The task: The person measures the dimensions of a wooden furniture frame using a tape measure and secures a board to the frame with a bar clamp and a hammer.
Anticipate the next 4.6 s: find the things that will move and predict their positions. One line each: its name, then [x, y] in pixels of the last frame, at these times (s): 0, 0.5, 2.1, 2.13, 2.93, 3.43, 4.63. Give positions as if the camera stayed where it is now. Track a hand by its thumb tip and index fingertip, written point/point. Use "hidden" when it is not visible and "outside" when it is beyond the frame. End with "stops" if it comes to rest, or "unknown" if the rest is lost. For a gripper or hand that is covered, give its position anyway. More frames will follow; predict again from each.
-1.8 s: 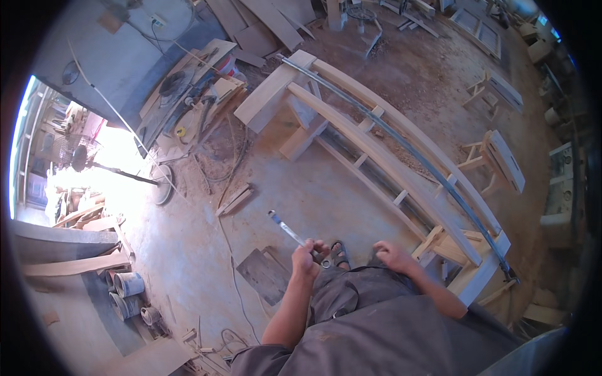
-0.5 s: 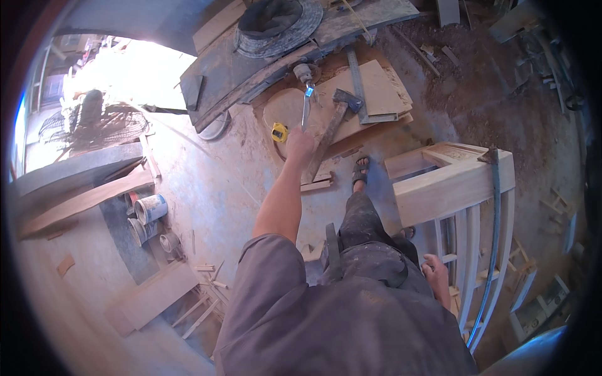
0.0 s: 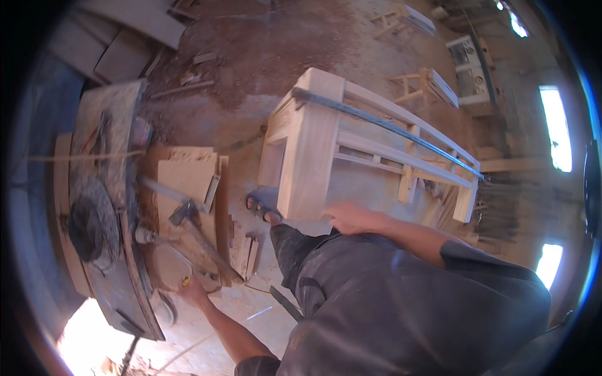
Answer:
yellow tape measure: [186, 281] [363, 216] [388, 139] [388, 140] [452, 214] [450, 217] [465, 251]
left hand: [191, 276]/[185, 277] [363, 229]/[355, 209] [286, 74]/[279, 71] [286, 77]/[278, 72] [417, 189]/[414, 190] [440, 212]/[433, 212] [465, 241]/[459, 242]
right hand: [333, 223]/[326, 216] [356, 223]/[343, 215] [438, 189]/[438, 192] [440, 191]/[441, 194] [469, 234]/[467, 235] [469, 237]/[467, 238] [466, 256]/[465, 255]

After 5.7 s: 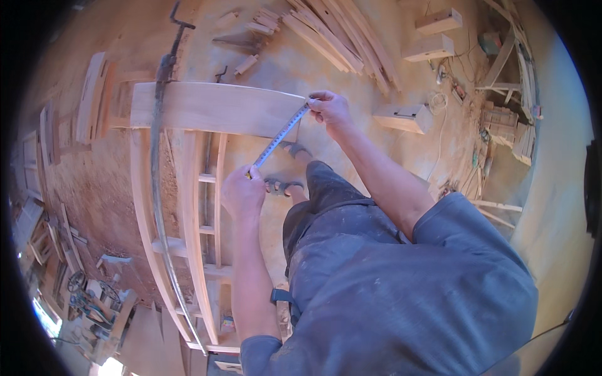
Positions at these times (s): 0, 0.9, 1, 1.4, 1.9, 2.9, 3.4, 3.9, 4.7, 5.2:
yellow tape measure: [277, 141] [240, 183] [234, 190] [201, 279] [202, 330] [195, 338] [194, 338] [231, 323] [245, 329] [252, 341]
left hand: [251, 168]/[250, 171] [189, 256]/[189, 253] [187, 268]/[187, 265] [188, 309]/[190, 308] [196, 349]/[197, 346] [192, 346]/[192, 342] [192, 346]/[192, 343] [232, 347]/[237, 345] [243, 333]/[245, 329] [263, 346]/[262, 344]
right hand: [309, 102]/[309, 98] [317, 114]/[324, 106] [320, 140]/[326, 131] [291, 246]/[290, 239] [290, 264]/[291, 258] [277, 314]/[278, 307] [255, 314]/[256, 306] [210, 281]/[208, 283] [240, 329]/[243, 325] [241, 340]/[240, 336]

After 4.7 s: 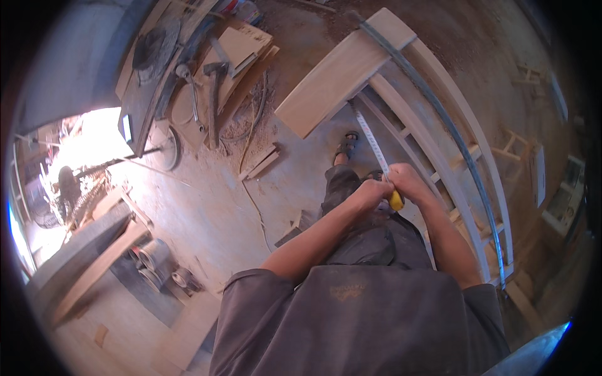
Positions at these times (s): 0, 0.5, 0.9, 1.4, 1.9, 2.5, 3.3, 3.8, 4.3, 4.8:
yellow tape measure: [393, 196] [321, 136] [322, 127] [394, 156] [466, 232] [481, 249] [491, 249] [495, 256] [469, 255] [432, 252]
left hand: [387, 184]/[390, 191] [269, 121]/[271, 118] [273, 120]/[274, 117] [289, 128]/[275, 121] [401, 227]/[394, 214] [377, 256]/[373, 253] [400, 272]/[396, 269] [370, 259]/[369, 248] [378, 257]/[372, 245] [392, 256]/[387, 243]
right hand: [389, 176]/[387, 183] [365, 150]/[369, 153] [363, 131]/[367, 135] [471, 195]/[471, 197] [499, 262]/[497, 262] [506, 277]/[504, 277] [509, 269]/[508, 268] [506, 273]/[504, 273] [456, 288]/[454, 285] [433, 263]/[434, 250]

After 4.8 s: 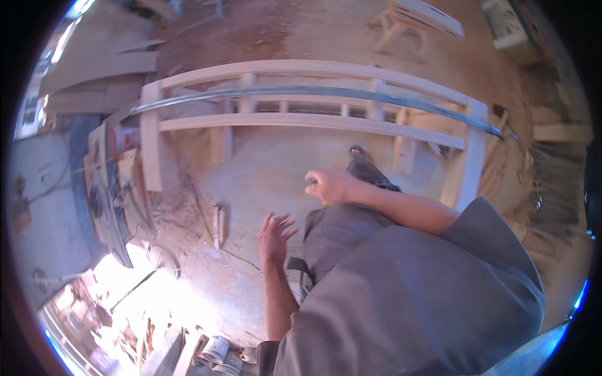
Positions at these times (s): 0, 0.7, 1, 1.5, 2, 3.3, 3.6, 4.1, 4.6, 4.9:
silver wrench: [132, 214] [132, 214] [132, 214] [132, 214] [139, 218] [466, 231] [517, 180] [502, 162] [491, 159] [500, 152]
yellow tape measure: [313, 182] [205, 224] [162, 216] [135, 207] [149, 213] hidden hidden hidden hidden hidden
long metal bar clamp: [310, 91] [310, 91] [310, 91] [310, 91] [310, 91] [310, 91] [402, 102] [408, 103] [412, 108] [420, 110]
left hand: [272, 219]/[275, 212] [191, 221]/[196, 215] [158, 212]/[161, 213] [134, 208]/[130, 210] [142, 223]/[144, 221] [431, 146]/[431, 128] [431, 117]/[427, 105] [426, 114]/[420, 108] [428, 114]/[426, 109] [426, 115]/[425, 110]
right hand: [313, 192]/[313, 180] [197, 118]/[190, 112] [215, 124]/[211, 119] [189, 189]/[188, 182] [190, 203]/[193, 193] [454, 253]/[456, 251] [511, 200]/[510, 198] [505, 182]/[503, 177] [490, 176]/[493, 177] [508, 159]/[509, 156]

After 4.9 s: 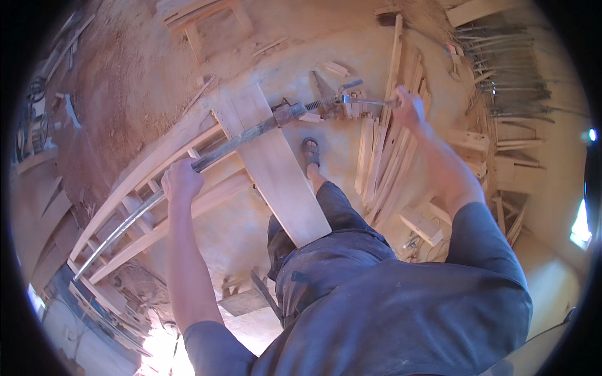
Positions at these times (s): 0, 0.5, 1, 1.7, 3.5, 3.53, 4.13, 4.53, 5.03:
silver wrench: [370, 102] [325, 76] [342, 89] [360, 106] [376, 92] [377, 93] [373, 86] [353, 99] [336, 120]
long metal bar clamp: [183, 176] [199, 193] [170, 205] [149, 200] [161, 198] [162, 202] [197, 180] [202, 188] [199, 199]
left hand: [192, 175]/[196, 161] [193, 181]/[196, 170] [197, 182]/[199, 179] [208, 167]/[209, 164] [155, 196]/[156, 197] [155, 197]/[157, 198] [145, 200]/[142, 202] [148, 206]/[147, 205] [157, 203]/[156, 201]
right hand: [391, 102]/[392, 97] [316, 43]/[309, 44] [361, 51]/[347, 48] [353, 136]/[350, 129] [396, 103]/[396, 98] [395, 104]/[394, 100] [382, 93]/[382, 91] [352, 91]/[350, 94] [348, 111]/[347, 105]

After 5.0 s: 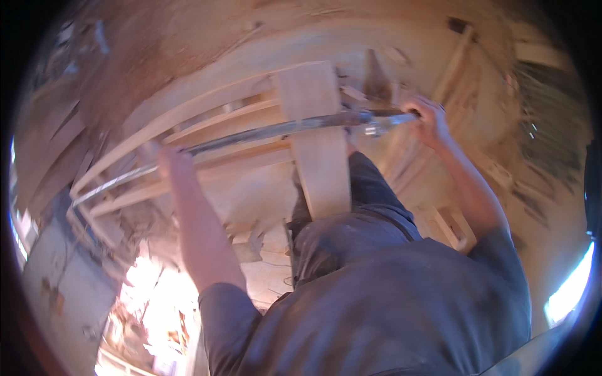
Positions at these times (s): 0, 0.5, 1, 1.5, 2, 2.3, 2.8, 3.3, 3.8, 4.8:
silver wrench: [395, 121] [407, 80] [406, 120] [393, 104] [387, 115] [411, 144] [429, 159] [428, 69] [404, 112] [415, 109]
long metal bar clamp: [226, 141] [206, 143] [230, 149] [262, 132] [258, 124] [225, 133] [267, 122] [275, 132] [273, 146] [225, 140]
left hand: [183, 139]/[182, 137] [179, 134]/[184, 137] [258, 141]/[254, 127] [257, 133]/[261, 130] [258, 126]/[263, 119] [271, 121]/[271, 117] [268, 124]/[268, 121] [269, 135]/[270, 127] [257, 142]/[264, 128] [267, 133]/[268, 126]
right hand: [409, 117]/[410, 110] [413, 93]/[415, 96] [400, 136]/[398, 137] [393, 111]/[393, 113] [383, 120]/[387, 117] [405, 179]/[409, 176] [449, 184]/[464, 166] [403, 5]/[415, 11] [373, 79]/[387, 77] [419, 95]/[423, 106]

